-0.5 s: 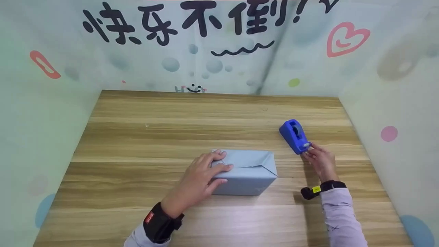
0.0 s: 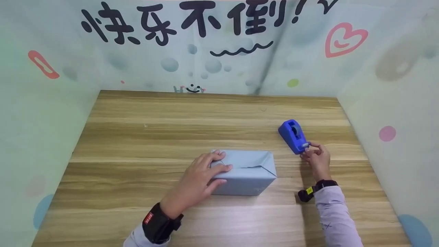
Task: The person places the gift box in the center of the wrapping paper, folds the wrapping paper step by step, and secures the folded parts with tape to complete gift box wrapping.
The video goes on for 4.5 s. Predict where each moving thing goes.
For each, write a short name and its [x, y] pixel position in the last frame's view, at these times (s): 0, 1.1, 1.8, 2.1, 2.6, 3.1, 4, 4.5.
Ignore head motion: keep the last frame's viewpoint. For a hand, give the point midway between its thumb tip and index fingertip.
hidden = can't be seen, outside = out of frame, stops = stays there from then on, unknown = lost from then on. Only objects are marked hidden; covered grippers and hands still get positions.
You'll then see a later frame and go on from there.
strip of clear tape: [306, 148] [284, 143] [241, 162] [241, 165] [239, 167] [238, 167] [239, 167] hidden
left hand: [228, 169] [228, 167] [232, 168] [235, 168] [235, 169] [234, 167] stops
right hand: [305, 143] [285, 138] [243, 157] [243, 159] [241, 163] [240, 161] [241, 154] [255, 165]

